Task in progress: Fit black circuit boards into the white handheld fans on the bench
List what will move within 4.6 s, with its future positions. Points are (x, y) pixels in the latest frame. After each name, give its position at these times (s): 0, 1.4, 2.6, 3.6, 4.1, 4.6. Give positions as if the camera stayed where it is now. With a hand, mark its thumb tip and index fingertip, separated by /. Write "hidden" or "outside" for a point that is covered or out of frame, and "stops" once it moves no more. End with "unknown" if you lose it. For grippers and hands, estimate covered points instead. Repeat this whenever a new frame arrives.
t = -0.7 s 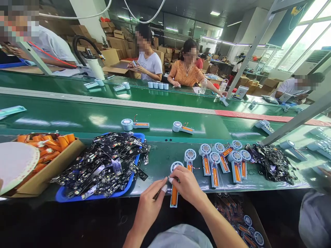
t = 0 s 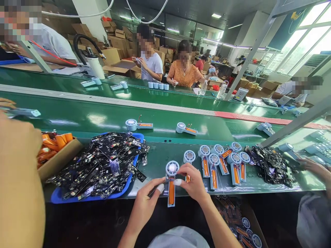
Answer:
white handheld fan with orange battery: (172, 180) (172, 181) (168, 174) (184, 177) (183, 175) (182, 173)
black circuit board: (154, 189) (181, 198) (187, 180) (198, 182) (196, 181) (195, 181)
left hand: (160, 186)/(166, 180) (168, 181)/(167, 195) (170, 179)/(167, 173) (172, 183)/(172, 174) unknown
right hand: (172, 179)/(173, 175) (173, 185)/(173, 185) (183, 182)/(181, 175) (178, 178)/(180, 194) unknown

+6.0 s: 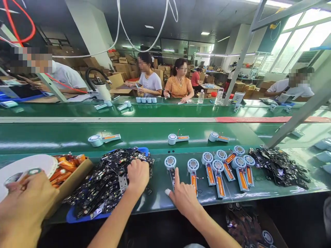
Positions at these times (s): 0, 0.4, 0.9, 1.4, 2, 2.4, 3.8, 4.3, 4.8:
black circuit board: (173, 178) (168, 173) stops
white handheld fan with orange battery: (193, 174) (193, 174) (193, 175) (188, 182) (189, 183) stops
black circuit board: hidden (127, 146) (179, 187) (176, 192) (176, 185) (176, 185) (180, 188) stops
left hand: (144, 165)/(150, 168) (132, 150)/(133, 148) (185, 188)/(183, 183) (183, 191)/(181, 188) (181, 182)/(176, 177) (176, 182)/(175, 180) (181, 189)/(184, 186) stops
right hand: (172, 192)/(177, 171) (204, 185)/(199, 179) (196, 188)/(193, 185) (190, 186)/(188, 188) (194, 189)/(185, 188) (191, 184)/(186, 185) (188, 182)/(186, 186) (187, 183)/(184, 184) (189, 183)/(184, 182)

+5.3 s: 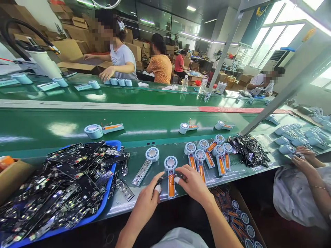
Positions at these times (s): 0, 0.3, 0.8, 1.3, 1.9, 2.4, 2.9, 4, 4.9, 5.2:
black circuit board: (159, 183) (158, 182) (157, 180) (158, 181) (156, 182) (155, 183) (154, 183) (152, 185) (154, 186) (155, 183)
left hand: (157, 188)/(164, 173) (153, 190)/(167, 177) (155, 189)/(160, 187) (163, 181)/(166, 181) (160, 184)/(160, 178) (155, 185)/(160, 177) (155, 185)/(160, 177) (159, 182)/(164, 179) (152, 188)/(164, 175) (157, 184)/(159, 177)
right hand: (178, 178)/(173, 174) (177, 169)/(172, 167) (168, 178)/(163, 176) (169, 182)/(162, 178) (168, 177)/(164, 180) (167, 177)/(162, 178) stops

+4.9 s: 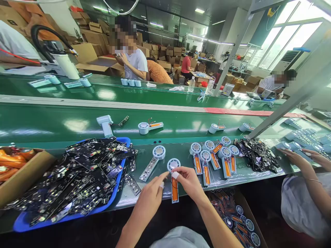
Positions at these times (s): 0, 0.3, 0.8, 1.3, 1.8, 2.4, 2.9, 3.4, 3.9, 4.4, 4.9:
white handheld fan with orange battery: (174, 177) (174, 177) (175, 177) (174, 178) (175, 178) (175, 177) (170, 174) (167, 169) (169, 176) (171, 176) (171, 170)
black circuit board: (160, 183) (161, 181) (167, 178) (162, 185) (160, 184) (187, 194) (189, 189) (188, 172) (176, 188) (178, 182) (176, 180)
left hand: (158, 185)/(170, 174) (163, 181)/(165, 175) (165, 184)/(169, 177) (165, 183)/(170, 178) (166, 179)/(171, 177) (178, 184)/(177, 180) (172, 177)/(169, 170) (171, 176)/(166, 167) (169, 175)/(170, 173) (173, 178)/(171, 173) (170, 174)/(169, 168)
right hand: (171, 173)/(170, 174) (171, 175)/(169, 176) (174, 176)/(170, 179) (172, 176)/(169, 178) (172, 175)/(167, 175) (175, 181)/(175, 182) (181, 174)/(182, 173) (182, 172)/(182, 165) (167, 192)/(176, 201) (178, 178)/(178, 188) (178, 187)/(175, 169)

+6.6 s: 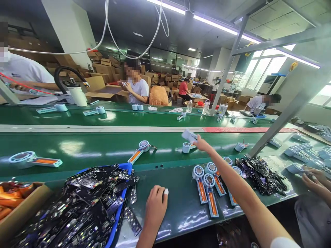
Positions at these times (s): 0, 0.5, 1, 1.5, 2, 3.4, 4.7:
white handheld fan with orange battery: (190, 136) (206, 134) (225, 144) stops
white handheld fan with orange battery: (188, 136) (202, 135) (218, 142) stops
white handheld fan with orange battery: (189, 147) (189, 147) (166, 143) (176, 174) (184, 185) (191, 183) (191, 183)
white handheld fan with orange battery: (140, 151) (140, 151) (140, 151) (140, 151) (160, 150) (170, 217) (166, 221)
black circuit board: (153, 147) (153, 147) (153, 147) (153, 147) (153, 147) (165, 188) (154, 223)
left hand: (164, 192)/(167, 192) (163, 193)/(166, 193) (163, 192)/(166, 194) (162, 191)/(166, 191) (155, 151)/(151, 148) (162, 216)/(160, 210) (153, 220)/(156, 222)
right hand: (191, 145)/(192, 142) (196, 141)/(198, 138) (163, 146)/(165, 143) (180, 181)/(177, 167) (188, 195)/(183, 180) (172, 190)/(169, 186) (162, 217)/(153, 217)

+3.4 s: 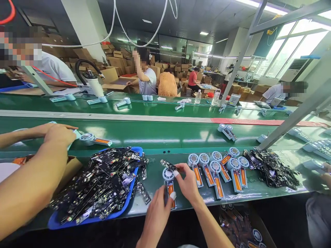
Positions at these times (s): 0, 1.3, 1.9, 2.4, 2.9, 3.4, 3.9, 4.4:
white handheld fan with orange battery: (170, 185) (166, 187) (168, 188) (169, 187) (164, 188) (163, 191) (169, 190) (171, 186)
black circuit board: (169, 166) (158, 191) (158, 194) (160, 197) (153, 197) (156, 193) (161, 189) (162, 189)
left hand: (168, 192)/(166, 187) (160, 194)/(162, 197) (161, 197)/(161, 199) (156, 203)/(161, 199) (157, 197)/(157, 195) (154, 196)/(155, 187) (159, 195)/(166, 190) (156, 197)/(160, 193)
right hand: (177, 172)/(174, 168) (167, 193)/(160, 192) (171, 188)/(166, 189) (172, 192)/(162, 191) (171, 192)/(161, 193) (165, 195)/(161, 192) (166, 196)/(162, 187) (165, 199)/(159, 197)

